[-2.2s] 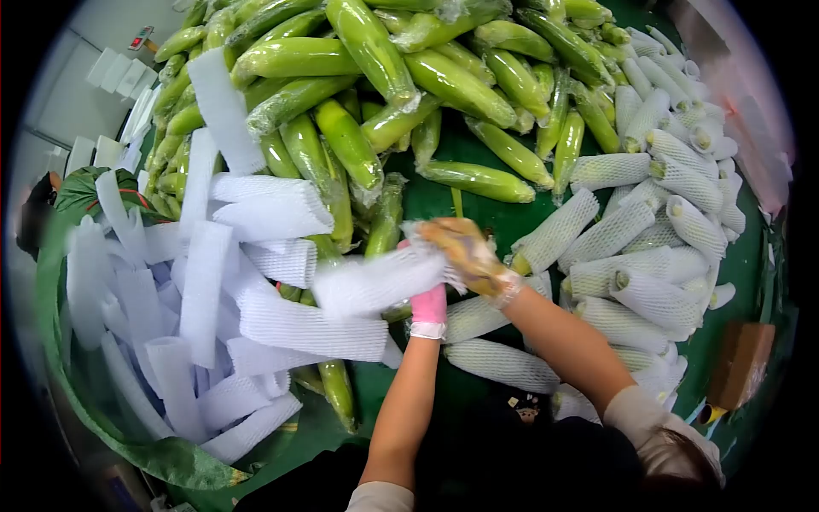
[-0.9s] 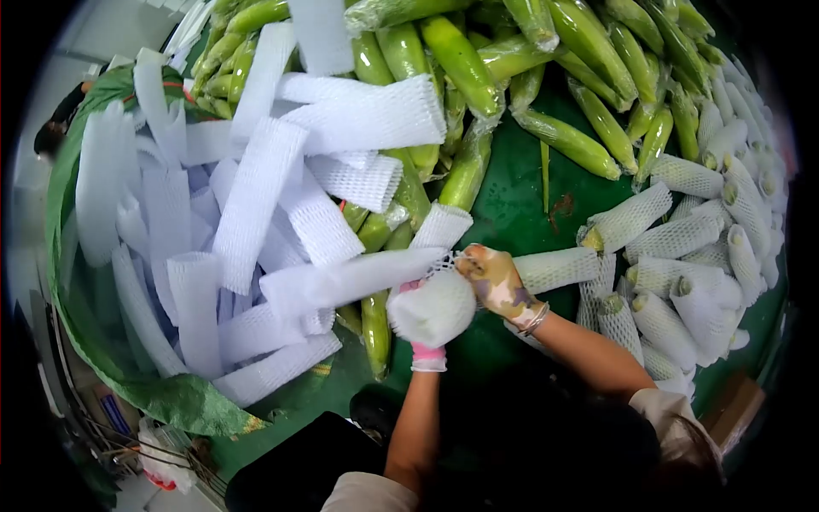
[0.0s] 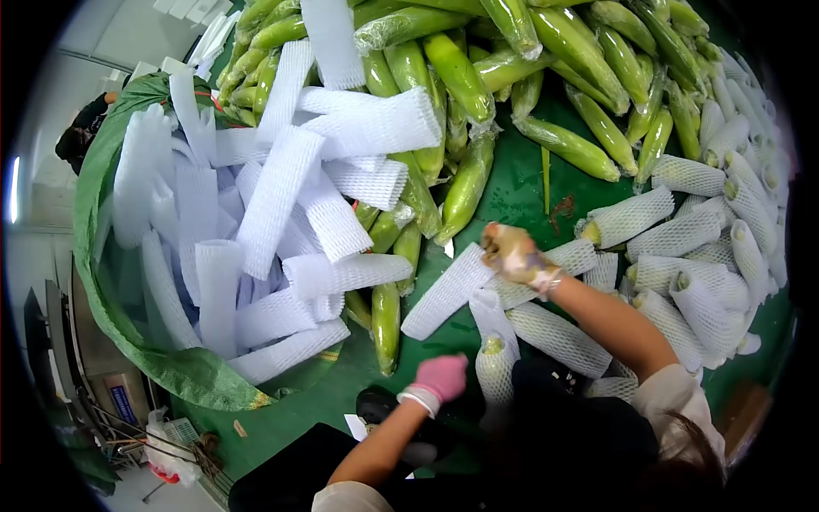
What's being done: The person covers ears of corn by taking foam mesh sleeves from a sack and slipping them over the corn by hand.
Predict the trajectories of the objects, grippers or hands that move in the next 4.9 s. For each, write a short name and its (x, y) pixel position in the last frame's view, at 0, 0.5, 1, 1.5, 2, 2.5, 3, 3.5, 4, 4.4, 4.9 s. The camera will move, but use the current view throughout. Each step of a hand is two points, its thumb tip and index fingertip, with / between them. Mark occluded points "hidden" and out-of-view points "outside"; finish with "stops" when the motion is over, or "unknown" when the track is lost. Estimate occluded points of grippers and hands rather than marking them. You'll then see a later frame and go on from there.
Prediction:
white foam mesh sleeve: (448, 292) (468, 285) (502, 166) (479, 278) (501, 192) (623, 314) (645, 403) (645, 403) hidden hidden hidden
ear of corn: (466, 188) (466, 188) (466, 188) (491, 201) (500, 195) (627, 320) (645, 403) (645, 403) hidden hidden hidden
white foam mesh sleeve: (493, 320) (493, 320) (493, 320) (493, 320) (493, 320) (493, 320) (501, 343) (612, 277) (644, 229) (614, 298) (632, 127)
ear of corn: hidden hidden hidden hidden hidden hidden hidden hidden (663, 165) (651, 198) (638, 132)
left hand: (459, 370)/(458, 369) (466, 266)/(466, 255) (459, 160)/(455, 162) (508, 259)/(492, 252) (457, 188)/(464, 194) (548, 259)/(540, 257) (490, 309)/(480, 289) (625, 210)/(616, 189) (641, 194)/(636, 193) (660, 248)/(659, 240) (617, 101)/(614, 100)
right hand: (479, 254)/(482, 247) (482, 242)/(486, 218) (508, 185)/(496, 179) (512, 245)/(507, 235) (507, 175)/(497, 172) (596, 278)/(581, 260) (530, 332)/(530, 280) (624, 208)/(616, 211) (689, 202)/(679, 197) (680, 240)/(685, 241) (641, 109)/(630, 99)

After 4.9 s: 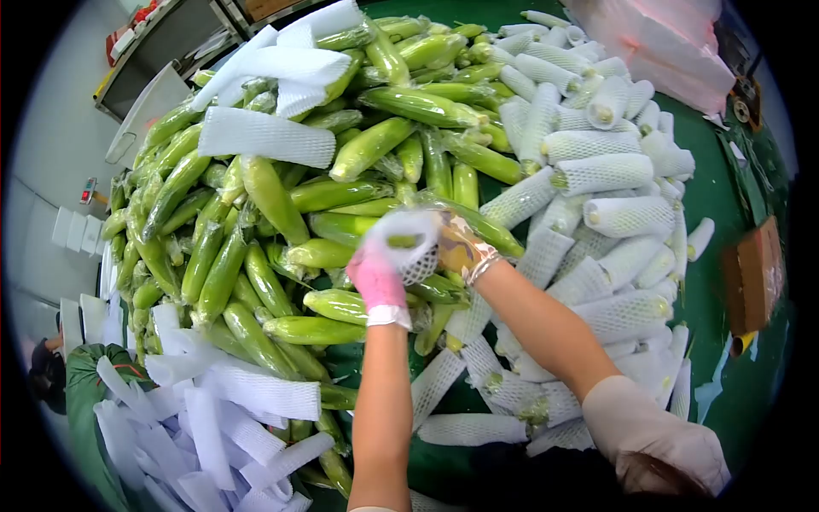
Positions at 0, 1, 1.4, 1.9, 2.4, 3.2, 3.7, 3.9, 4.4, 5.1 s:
white foam mesh sleeve: (403, 246) (419, 431) (400, 392) (478, 499) stops
ear of corn: (407, 250) (420, 425) (399, 400) (473, 499) stops
white foam mesh sleeve: (262, 390) (262, 390) (262, 390) (262, 390) (330, 446) (427, 359) (431, 370) (425, 406) (357, 274) (392, 324)
ear of corn: hidden (345, 316) (345, 316) (345, 316) (345, 316) (345, 316) (354, 310) (354, 353) (369, 337) (386, 318)
left hand: (377, 233)/(381, 226) (432, 420)/(414, 401) (365, 389)/(368, 393) (290, 422)/(273, 425) (303, 447)/(302, 428) (357, 351)/(362, 338) (367, 341)/(393, 338) (346, 365)/(376, 340) (337, 289)/(337, 291) (330, 287)/(347, 295)
right hand: (403, 220)/(393, 215) (363, 390)/(380, 385) (378, 366)/(373, 358) (467, 472)/(454, 468) (287, 416)/(274, 390) (376, 338)/(379, 329) (396, 347)/(407, 334) (361, 344)/(371, 334) (365, 257)/(362, 256) (366, 275)/(375, 282)

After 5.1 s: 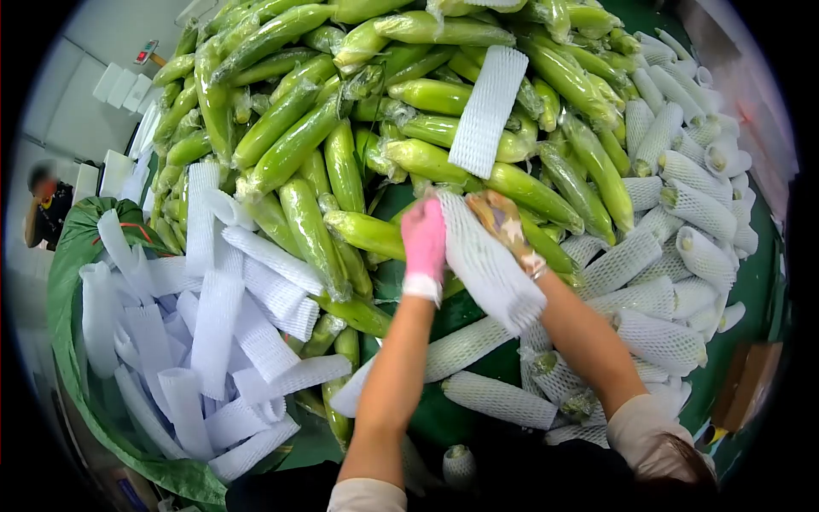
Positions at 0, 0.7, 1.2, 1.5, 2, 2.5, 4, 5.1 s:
white foam mesh sleeve: (489, 262) (450, 443) (394, 482) (407, 460) (420, 463) (447, 446) (447, 446) hidden
ear of corn: (484, 253) hidden hidden hidden (420, 463) (447, 446) (447, 446) hidden
white foam mesh sleeve: (354, 388) (354, 388) (354, 388) (354, 388) (359, 396) (461, 372) (451, 220) (476, 370)
ear of corn: hidden hidden hidden hidden hidden hidden (457, 224) (473, 379)
white foam mesh sleeve: (488, 110) (488, 110) (488, 110) (488, 110) (488, 110) (488, 110) (488, 110) (570, 163)
left hand: (431, 197)/(442, 212) (406, 407)/(408, 413) (400, 423)/(410, 413) (389, 426)/(405, 417) (393, 425)/(392, 426) (408, 321)/(415, 309) (450, 216)/(453, 207) (460, 427)/(454, 390)
right hand: (469, 199)/(474, 211) (425, 398)/(441, 394) (376, 429)/(391, 432) (396, 406)/(407, 401) (389, 361)/(400, 332) (437, 300)/(431, 298) (492, 203)/(495, 200) (503, 193)/(475, 172)

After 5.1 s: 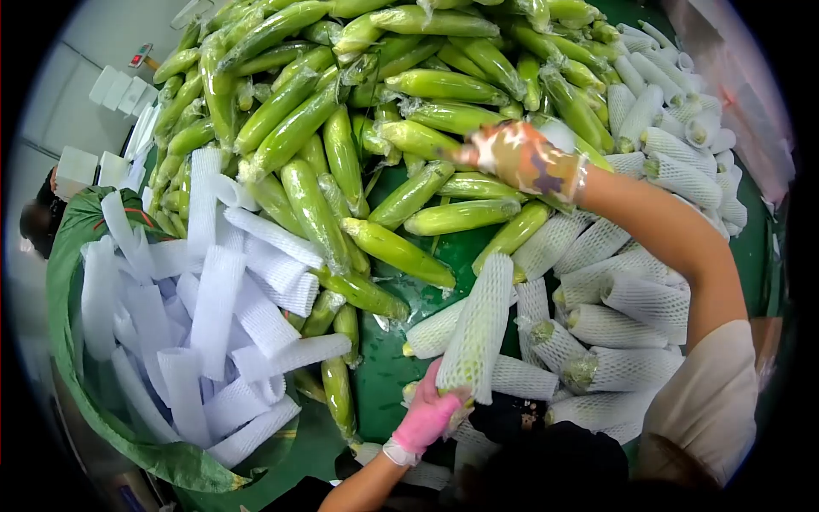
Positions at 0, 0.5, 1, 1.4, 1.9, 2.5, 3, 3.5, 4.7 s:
white foam mesh sleeve: (476, 326) (372, 356) stops
ear of corn: (473, 335) (373, 356) stops
white foam mesh sleeve: (553, 134) (462, 335) (479, 176) (450, 246) (432, 162) (424, 263) (439, 406) (436, 429) hidden
ear of corn: (463, 216) (463, 216) (475, 220) (481, 223) (451, 196) (434, 274) (439, 406) (436, 429) hidden
white foam mesh sleeve: (265, 320) (265, 320) (265, 320) (265, 320) (265, 320) (265, 320) (252, 321) (366, 368) (475, 324)
ear of corn: (397, 252) (397, 252) (397, 252) (397, 252) (397, 252) (397, 252) (397, 252) hidden (478, 333)
left hand: (464, 394)/(455, 358) (441, 283)/(443, 256) (455, 182)/(455, 175) (443, 246)/(436, 235) (426, 176)/(434, 183) (462, 306)/(462, 288) (291, 298)/(269, 289) (315, 321)/(317, 287) (432, 305)/(431, 312)
right hand: (491, 161)/(465, 144) (467, 251)/(464, 242) (504, 196)/(484, 197) (459, 257)/(461, 254) (464, 167)/(457, 170) (460, 267)/(450, 260) (494, 423)/(482, 400) (361, 325)/(349, 296) (464, 279)/(470, 286)

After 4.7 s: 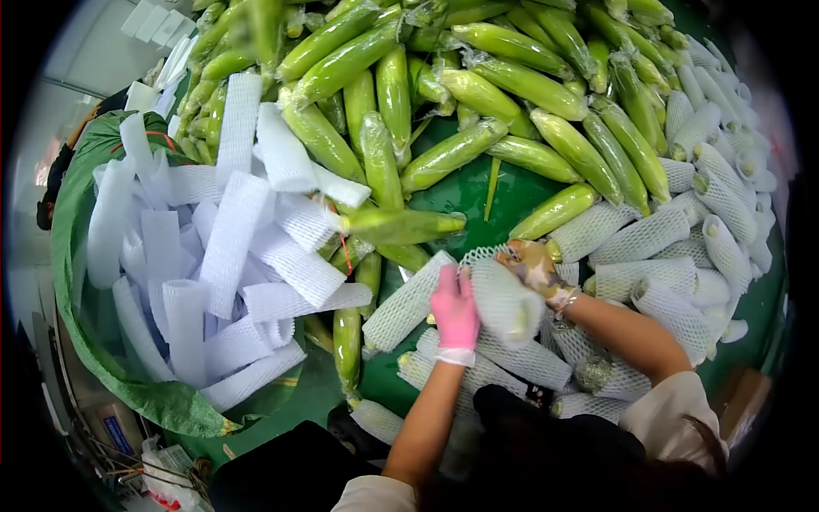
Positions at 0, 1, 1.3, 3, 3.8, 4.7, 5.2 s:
white foam mesh sleeve: hidden (356, 113) (420, 242) (472, 169) (447, 384) hidden hidden
white foam mesh sleeve: hidden hidden hidden (495, 121) (495, 121) (543, 166) (569, 305)
left hand: (466, 268)/(463, 275) (382, 229)/(364, 200) (370, 281)/(397, 228) (442, 172)/(449, 176) (437, 288)/(436, 278) (517, 160)/(525, 165) (525, 224)/(525, 235)
right hand: (501, 247)/(506, 256) (507, 252)/(512, 174) (485, 173)/(457, 152) (496, 152)/(490, 156) (459, 290)/(475, 241) (576, 195)/(560, 196) (545, 227)/(546, 233)

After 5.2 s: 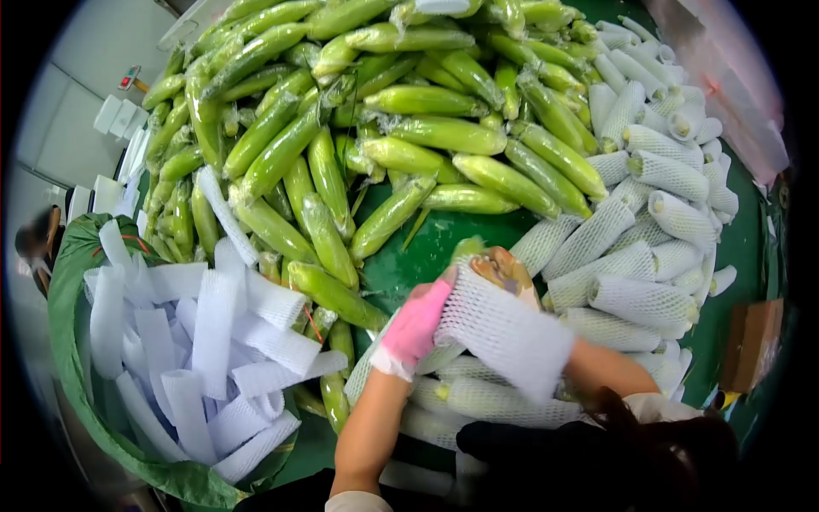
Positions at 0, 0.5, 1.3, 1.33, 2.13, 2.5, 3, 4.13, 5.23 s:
white foam mesh sleeve: (505, 330) (459, 258) (367, 489) (367, 489) hidden hidden hidden hidden hidden
ear of corn: (471, 256) (463, 258) (367, 489) (367, 489) hidden hidden hidden hidden hidden
white foam mesh sleeve: (275, 298) (275, 298) (276, 292) (278, 295) (263, 280) (416, 326) (377, 301) (397, 432) (397, 432)
ear of corn: (337, 296) (337, 296) (337, 296) (337, 296) (337, 296) (354, 295) (373, 294) (397, 432) (397, 432)
white foam mesh sleeve: hidden hidden hidden hidden hidden (270, 341) (270, 341) (374, 221) (374, 321)
left hand: (456, 268)/(464, 275) (427, 245)/(429, 257) (288, 320)/(278, 317) (287, 322)/(279, 321) (281, 261)/(273, 254) (312, 303)/(310, 315) (379, 324)/(369, 318) (298, 224)/(298, 216) (337, 310)/(343, 319)
right hand: (474, 266)/(478, 271) (472, 230)/(466, 232) (358, 350)/(330, 324) (348, 347)/(319, 323) (297, 256)/(296, 250) (355, 290)/(351, 292) (400, 331)/(379, 288) (326, 205)/(315, 201) (371, 295)/(369, 295)

